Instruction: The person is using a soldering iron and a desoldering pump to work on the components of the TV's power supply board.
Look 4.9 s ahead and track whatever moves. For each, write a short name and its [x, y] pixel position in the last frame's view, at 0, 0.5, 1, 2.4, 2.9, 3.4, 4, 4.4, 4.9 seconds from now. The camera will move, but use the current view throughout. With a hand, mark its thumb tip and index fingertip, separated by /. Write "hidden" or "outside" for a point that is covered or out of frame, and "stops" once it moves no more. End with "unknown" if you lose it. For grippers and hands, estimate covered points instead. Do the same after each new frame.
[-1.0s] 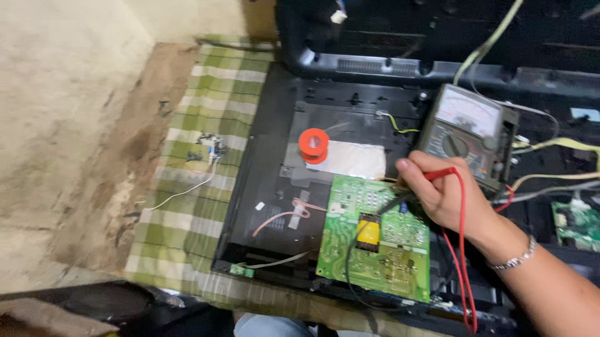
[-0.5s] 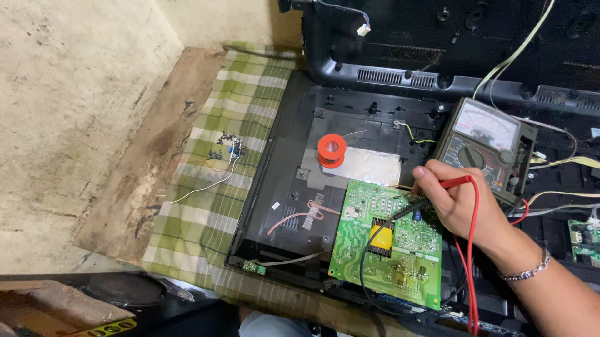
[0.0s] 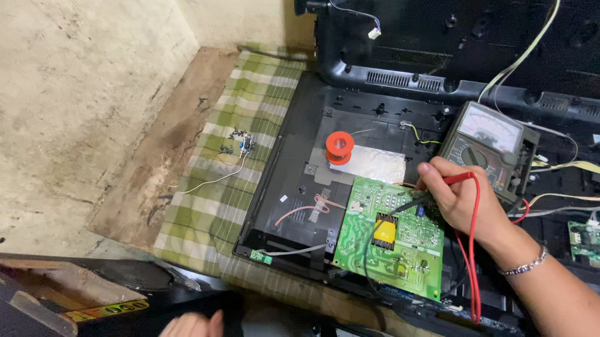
red multimeter probe: [455, 179] [455, 176] [454, 175] [457, 174] [454, 178] [474, 181] [337, 149] [386, 177] [384, 178]
black multimeter probe: [409, 205] [411, 201] [410, 200] [414, 202] [416, 205] [428, 209] [485, 154] [472, 165] [455, 187]
left hand: [218, 312]/[203, 334] [204, 263]/[217, 278] [204, 266]/[216, 278] [205, 266]/[217, 276] [205, 265]/[217, 278] [253, 241]/[255, 232] [359, 137]/[368, 137] [407, 178]/[416, 172] [398, 193]/[405, 190]
right hand: [422, 168]/[424, 193] [422, 165]/[435, 192] [421, 165]/[434, 191] [422, 166]/[431, 192] [421, 168]/[429, 192] [436, 171]/[435, 182] [481, 152]/[485, 161] [441, 164]/[440, 150] [439, 186]/[440, 184]

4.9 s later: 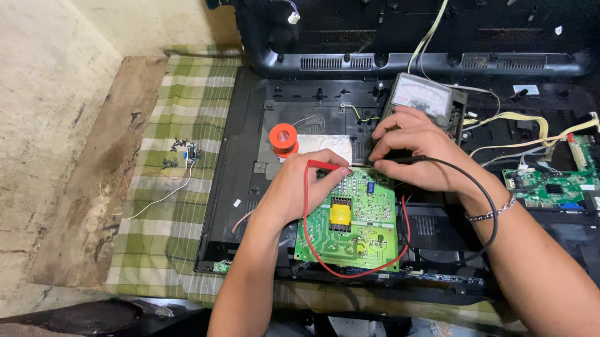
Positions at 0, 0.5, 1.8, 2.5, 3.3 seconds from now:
red multimeter probe: [324, 166] [325, 167] [327, 170] [327, 171] [347, 208]
black multimeter probe: [394, 161] [394, 162] [392, 163] [392, 164] [451, 195]
right hand: [378, 163]/[379, 161] [374, 169]/[379, 168] [373, 168]/[378, 167] [370, 169]/[375, 168] outside/[583, 103]

